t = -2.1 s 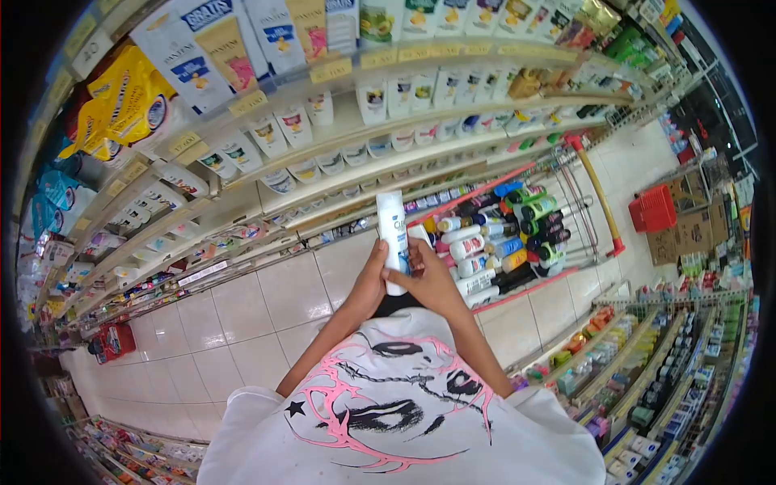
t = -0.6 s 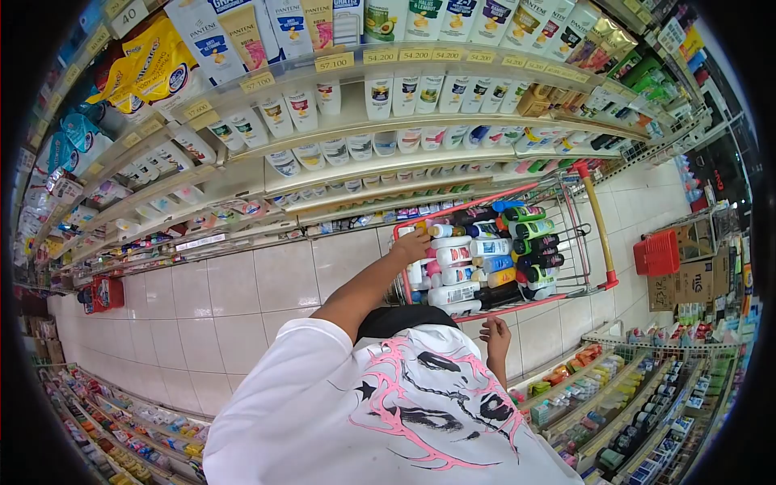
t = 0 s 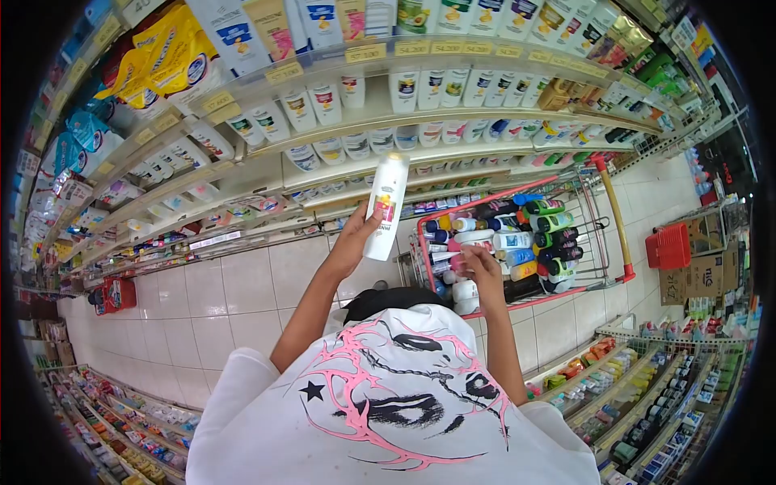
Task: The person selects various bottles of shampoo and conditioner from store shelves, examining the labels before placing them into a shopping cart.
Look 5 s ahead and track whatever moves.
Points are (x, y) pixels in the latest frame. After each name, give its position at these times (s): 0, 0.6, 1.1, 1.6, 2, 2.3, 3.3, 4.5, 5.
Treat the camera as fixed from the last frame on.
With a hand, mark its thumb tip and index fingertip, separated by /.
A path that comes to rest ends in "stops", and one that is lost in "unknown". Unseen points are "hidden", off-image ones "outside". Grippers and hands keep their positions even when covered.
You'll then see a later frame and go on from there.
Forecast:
white Pantene bottle with gold cap and pink label: (386, 209) (348, 162) (360, 108) (353, 101) (356, 93) stops
left hand: (386, 216)/(388, 203) (352, 210)/(337, 172) (325, 234)/(329, 220) (326, 257)/(330, 245) (331, 259)/(336, 252) (326, 260)/(330, 252) (320, 259)/(325, 254) (436, 271)/(434, 262) (441, 295)/(439, 285)
right hand: (470, 252)/(465, 249) (339, 191)/(356, 172) (346, 113)/(369, 97) (341, 99)/(363, 85) (342, 99)/(363, 79) (339, 99)/(360, 85) (351, 108)/(365, 89) (542, 310)/(542, 309) (548, 297)/(548, 306)

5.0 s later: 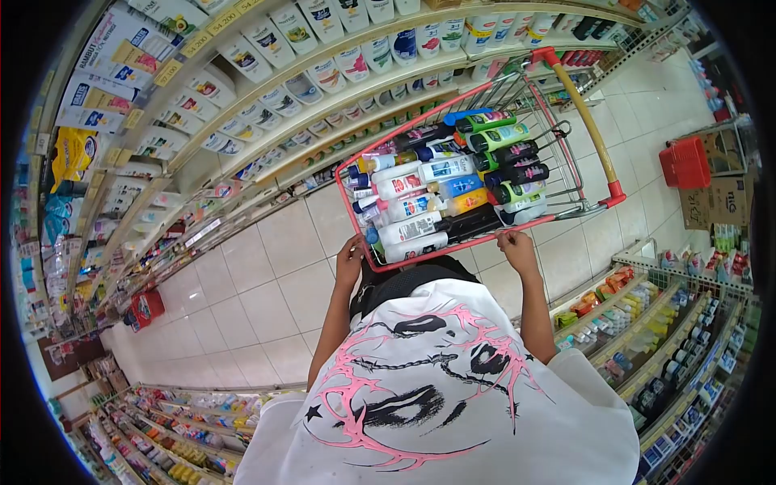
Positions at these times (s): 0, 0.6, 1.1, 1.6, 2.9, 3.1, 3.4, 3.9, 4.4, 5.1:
left hand: (363, 245)/(363, 233) (388, 244)/(384, 243) (395, 245)/(386, 240) (391, 245)/(382, 238) (391, 242)/(386, 238) (388, 238)/(383, 233) (386, 234)/(383, 235) (388, 231)/(383, 238) (378, 229)/(371, 219) (366, 233)/(361, 224)
right hand: (497, 232)/(502, 243) (498, 225)/(501, 236) (498, 224)/(500, 235) (500, 225)/(500, 235) (499, 225)/(500, 235) (498, 226)/(500, 236) (499, 225)/(500, 237) (498, 224)/(499, 231) (504, 222)/(506, 234) (581, 204)/(591, 186)

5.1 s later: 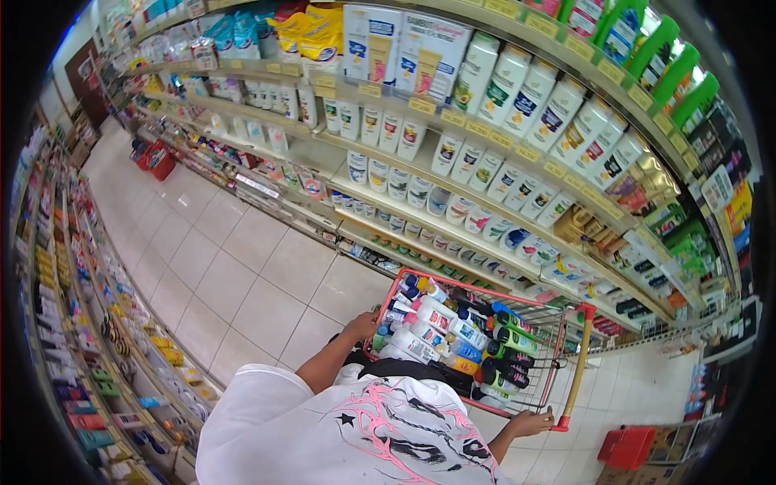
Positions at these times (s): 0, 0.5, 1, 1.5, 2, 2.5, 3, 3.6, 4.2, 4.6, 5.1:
red-rimmed shopping cart: (478, 342) (481, 345) (481, 344) (495, 350) (510, 357) (518, 360) (517, 368) (526, 361) (547, 356) (557, 354) (557, 354)
pale green bottle with black cap: (517, 339) (517, 339) (517, 339) (517, 339) (517, 339) (517, 339) (517, 339) (517, 339) (517, 339) (584, 347) (594, 342)
left hand: (380, 323)/(381, 315) (376, 336)/(381, 327) (379, 338)/(378, 334) (391, 342)/(393, 339) (417, 352)/(415, 346) (443, 319)/(440, 324) (454, 302)/(448, 310) (482, 305)/(473, 311) (494, 335)/(481, 324) (435, 347)/(425, 346) (518, 346)/(513, 340)
right hand: (535, 416)/(551, 408) (545, 411)/(553, 407) (540, 419)/(550, 409) (548, 421)/(558, 411) (551, 417)/(566, 414) (554, 417)/(578, 415) (554, 414)/(579, 414) (561, 404)/(582, 402) (578, 390)/(592, 391) (573, 354)/(583, 338) (588, 344)/(598, 336)

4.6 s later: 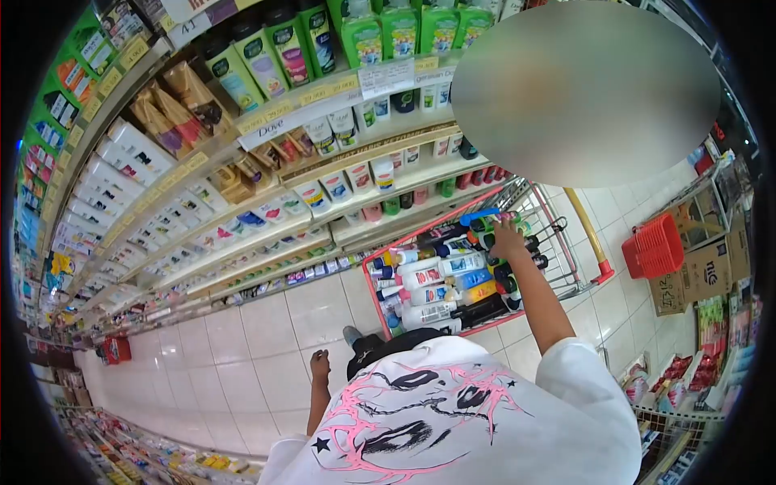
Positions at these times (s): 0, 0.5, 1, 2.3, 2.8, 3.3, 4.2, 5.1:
pale green bottle with black cap: (506, 234) (505, 231) (422, 243) (232, 63) (228, 59) (237, 55) (235, 80) (223, 79)
left hand: (327, 350)/(324, 350) (364, 332)/(361, 323) (414, 278)/(422, 254) (285, 248)/(293, 227) (288, 259)/(298, 240) (292, 268)/(300, 249) (298, 277)/(303, 255) (306, 281)/(310, 259)
right hand: (494, 254)/(497, 221) (496, 242)/(506, 220) (431, 185)/(452, 207) (215, 70)/(252, 41) (216, 65)/(248, 36) (226, 65)/(256, 37) (235, 104)/(251, 72) (242, 116)/(259, 91)

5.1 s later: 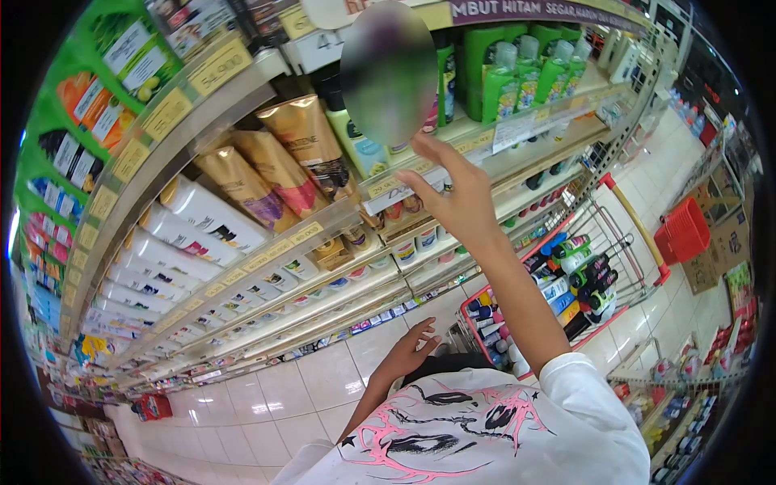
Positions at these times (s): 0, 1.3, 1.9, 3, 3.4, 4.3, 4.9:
green bottle with pink-purple label: hidden (576, 244) (571, 257) (477, 102) (446, 86) (437, 96) (436, 95)
left hand: (437, 343)/(433, 320) (517, 340)/(507, 326) (579, 305)/(568, 279) (470, 309)/(463, 275) (445, 322)/(444, 292) (432, 327)/(433, 300) (422, 323)/(426, 316)
right hand: (411, 179)/(427, 151) (574, 255)/(576, 231) (622, 231)/(589, 246) (466, 134)/(494, 94) (431, 107)/(464, 74) (424, 127)/(454, 92) (474, 303)/(477, 295)

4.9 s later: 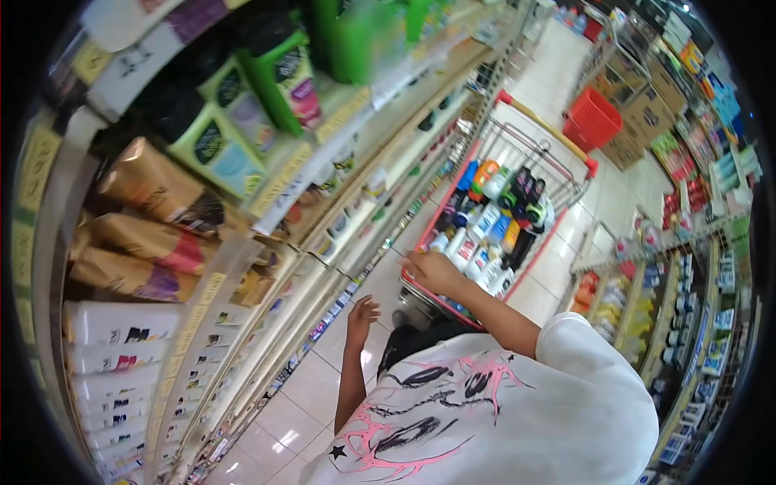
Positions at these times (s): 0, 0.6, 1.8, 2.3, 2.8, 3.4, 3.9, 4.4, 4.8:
green bottle with blue label: (510, 190) (510, 190) (485, 239) (483, 244) (381, 56) (319, 44) (306, 58) stops
left hand: (370, 311)/(371, 301) (365, 370)/(365, 370) (517, 238)/(503, 223) (505, 259)/(495, 231) (456, 260)/(421, 237) (465, 277)/(437, 264) (469, 282)/(445, 268) (472, 284)/(453, 269) (473, 285)/(454, 271)
right hand: (411, 271)/(411, 263) (505, 246)/(505, 230) (537, 179)/(519, 189) (516, 216)/(503, 195) (501, 59)/(492, 14) (351, 0)/outside (320, 21)/outside (321, 14)/outside (338, 5)/outside

